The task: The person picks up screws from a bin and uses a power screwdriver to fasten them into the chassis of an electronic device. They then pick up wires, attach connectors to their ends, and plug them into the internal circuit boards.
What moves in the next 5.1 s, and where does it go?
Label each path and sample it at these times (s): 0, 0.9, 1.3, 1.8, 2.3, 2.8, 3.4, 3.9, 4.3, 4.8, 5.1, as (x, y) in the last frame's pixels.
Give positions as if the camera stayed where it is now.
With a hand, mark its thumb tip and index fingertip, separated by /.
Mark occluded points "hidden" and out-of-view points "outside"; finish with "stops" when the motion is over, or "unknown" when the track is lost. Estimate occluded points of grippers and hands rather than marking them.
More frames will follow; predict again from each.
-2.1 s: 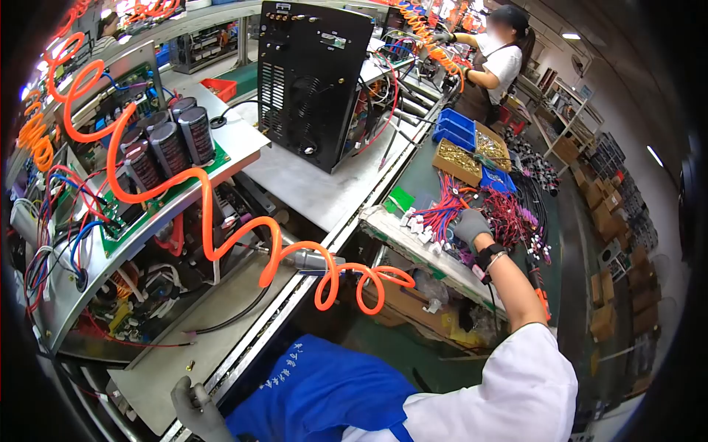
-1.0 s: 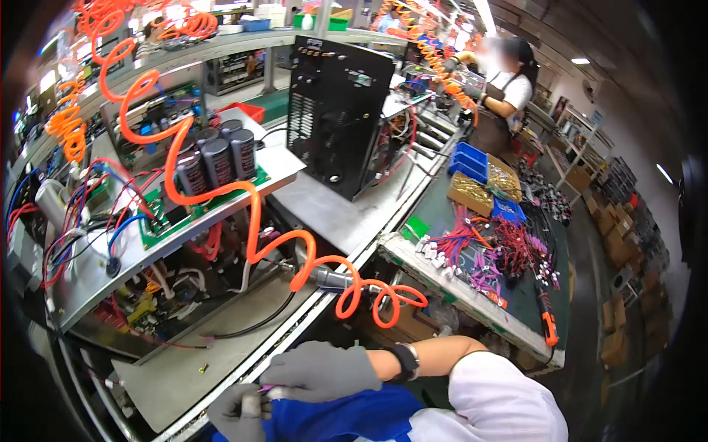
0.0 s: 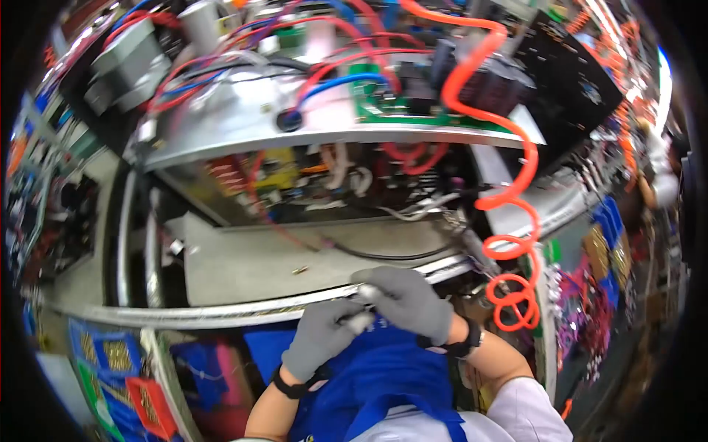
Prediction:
short purple jumper wire: (328, 287) (274, 283) (280, 278) (332, 269) (324, 280) (340, 279) (358, 278) (360, 271) (373, 261) (358, 298) (336, 298)
small brass screw: (300, 270) (300, 270) (321, 265) hidden hidden hidden hidden hidden (363, 274) hidden hidden
red wire with ring terminal: (261, 210) (261, 210) (261, 210) (261, 210) (261, 210) (261, 210) (261, 210) (261, 210) (262, 201) (267, 233) (256, 237)
left hand: (358, 313)/(358, 307) (261, 298)/(268, 296) (268, 296)/(274, 291) (317, 291)/(321, 280) (314, 293)/(323, 287) (335, 309)/(337, 301) (344, 291)/(343, 283) (340, 284)/(333, 268) (300, 237)/(305, 230) (309, 304)/(313, 298) (304, 304)/(308, 300)
right hand: (365, 293)/(355, 279) (308, 274)/(301, 264) (324, 271)/(320, 263) (330, 294)/(322, 283) (328, 297)/(323, 291) (349, 302)/(331, 302) (346, 306)/(348, 294) (345, 288)/(341, 282) (379, 273)/(366, 267) (346, 315)/(340, 314) (329, 323)/(325, 314)

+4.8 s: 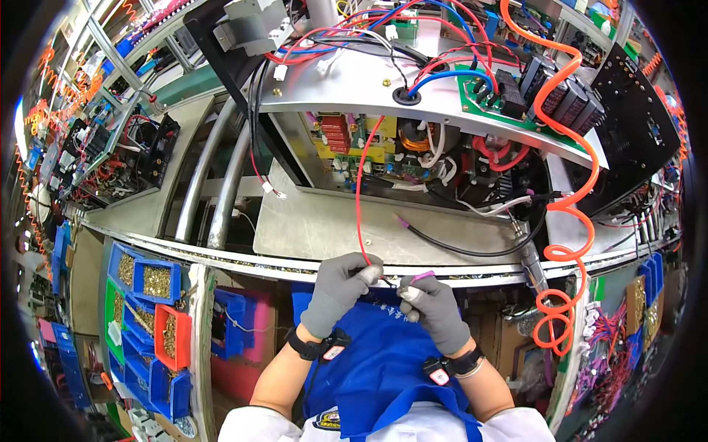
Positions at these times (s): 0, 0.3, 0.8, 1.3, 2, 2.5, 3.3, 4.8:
short purple jumper wire: (421, 276) (401, 271) (407, 279) (440, 299) (358, 228) (348, 184) (342, 196) (387, 209)
red wire with ring terminal: (358, 193) (348, 194) (347, 181) (357, 209) (251, 192) (267, 168) (259, 182) (289, 148)
thick black cable: (478, 253) (478, 253) (478, 253) (466, 253) (419, 235) (439, 225) (414, 240) (437, 209)
left hand: (377, 270)/(381, 266) (373, 269)/(376, 267) (387, 267)/(391, 266) (411, 237)/(409, 227) (316, 199)/(328, 188) (341, 214)/(353, 203) (336, 215)/(354, 225) (371, 213)/(366, 204)
right hand: (406, 289)/(400, 288) (389, 293)/(386, 285) (389, 301)/(385, 295) (426, 326)/(417, 325) (350, 259)/(342, 247) (342, 210)/(336, 197) (333, 212)/(332, 212) (506, 184)/(506, 176)

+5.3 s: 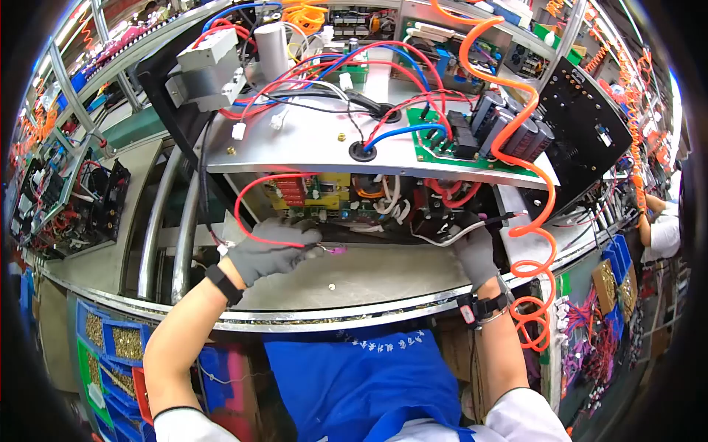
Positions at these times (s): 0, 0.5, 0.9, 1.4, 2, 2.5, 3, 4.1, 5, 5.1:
short purple jumper wire: (335, 251) (316, 224) (320, 225) (315, 222) (308, 218) (310, 213) (312, 208) (324, 213) (324, 213) hidden
red wire with ring terminal: (238, 206) (242, 197) (245, 197) (243, 197) (240, 193) (242, 190) (237, 188) (239, 181) (242, 187) (243, 188)
thick black cable: (382, 236) (373, 240) (367, 239) (387, 242) (402, 244) (385, 240) (370, 236) hidden hidden hidden
silver pneumatic screwdriver with orange coiled hose: (488, 275) (488, 275) (488, 275) (488, 275) (488, 275) (488, 275) (488, 275) (370, 322) (355, 317) (353, 317)
left hand: (315, 255)/(312, 243) (304, 228)/(304, 236) (307, 231)/(303, 231) (300, 234)/(296, 236) (306, 226)/(302, 220) (308, 225)/(302, 225) (310, 219)/(305, 224) (312, 224)/(295, 227) (308, 226)/(304, 232) (308, 224)/(308, 233)
right hand: (455, 231)/(457, 217) (450, 231)/(457, 214) (398, 280)/(405, 261) (277, 226)/(284, 218) (314, 228)/(322, 223) (316, 243)/(321, 230) (552, 271)/(550, 250) (367, 349)/(358, 304) (355, 315)/(343, 314) (349, 318)/(336, 304)

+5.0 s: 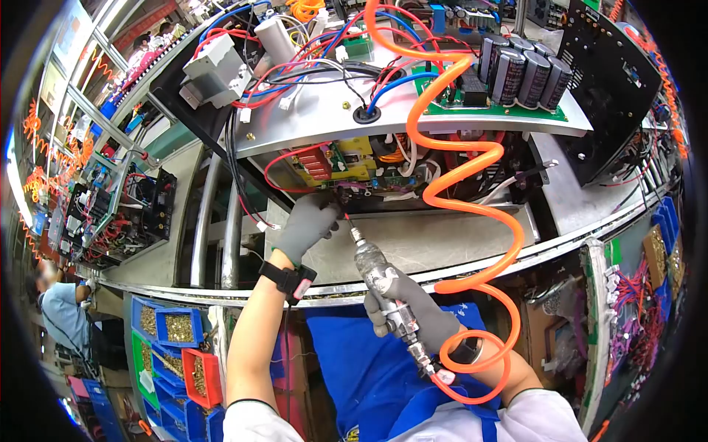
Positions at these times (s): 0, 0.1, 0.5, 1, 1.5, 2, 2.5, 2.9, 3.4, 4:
silver pneumatic screwdriver with orange coiled hose: (383, 285) (381, 286) (369, 291) (355, 290) (350, 291) (343, 292) (341, 293) (335, 294) (323, 298) (323, 297)
left hand: (338, 199)/(336, 206) (336, 197)/(339, 206) (350, 195)/(336, 212) (342, 194)/(329, 196) (335, 189)/(326, 196) (335, 185)/(329, 196) (336, 188)/(331, 196) stops
right hand: (379, 283)/(371, 283) (375, 286)/(366, 273) (358, 290)/(359, 276) (348, 303)/(344, 285) (343, 306)/(342, 285) (334, 304)/(334, 289) (333, 327)/(322, 316) (327, 327)/(317, 317) (318, 314)/(315, 311) (319, 312)/(316, 309)

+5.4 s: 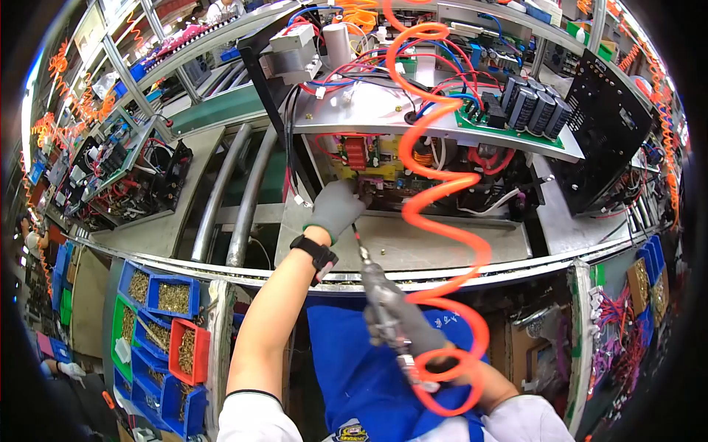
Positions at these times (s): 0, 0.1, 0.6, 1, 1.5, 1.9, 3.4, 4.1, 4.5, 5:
silver pneumatic screwdriver with orange coiled hose: (383, 303) (416, 309) (517, 311) (578, 270) (574, 256) (576, 233) stops
white wire with black-sleeved terminal: (496, 206) (496, 206) (496, 206) (496, 206) (487, 206) (474, 207) (413, 181) (422, 194) stops
small brass nut: (383, 250) (383, 250) (383, 250) (383, 250) (383, 250) (383, 250) (383, 250) (389, 251) (395, 237) hidden
left hand: (365, 194)/(356, 189) (363, 193)/(351, 185) (362, 182)/(356, 175) (410, 220)/(402, 201) (535, 200)/(534, 180) (477, 217)/(473, 198) (386, 187)/(386, 194) (389, 249)/(385, 244) (391, 224)/(396, 238) (374, 174)/(378, 188)
right hand: (383, 296)/(369, 293) (417, 303)/(400, 295) (527, 314)/(510, 297) (571, 261)/(572, 259) (571, 234)/(582, 233) (486, 236)/(488, 206) (410, 212)/(419, 213) (411, 241)/(409, 223) (398, 238)/(397, 223) (392, 196)/(399, 174)

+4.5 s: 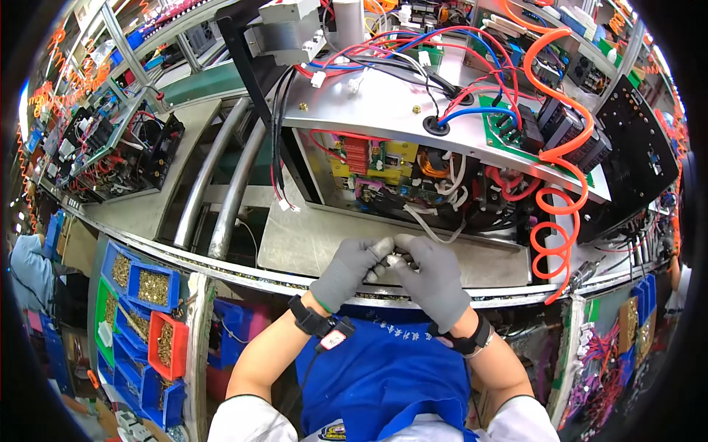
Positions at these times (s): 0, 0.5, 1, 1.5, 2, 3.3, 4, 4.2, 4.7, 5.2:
silver pneumatic screwdriver with orange coiled hose: (584, 273) (584, 273) (584, 273) (584, 273) (584, 273) (584, 273) (584, 273) (584, 273) (584, 273) (574, 285)
left hand: (389, 241)/(393, 255) (376, 181)/(379, 196) (381, 182)/(378, 200) (372, 207)/(376, 201) (377, 209)/(377, 202) (370, 199)/(357, 192) (373, 195)/(369, 194) (371, 196)/(367, 192) (382, 210)/(374, 198) (376, 198)/(380, 193)
right hand: (395, 260)/(397, 243) (395, 209)/(406, 183) (391, 206)/(399, 184) (383, 207)/(381, 199) (388, 211)/(383, 200) (398, 215)/(397, 200) (400, 212)/(407, 203) (398, 215)/(404, 204) (599, 265)/(602, 257) (585, 266)/(580, 268)

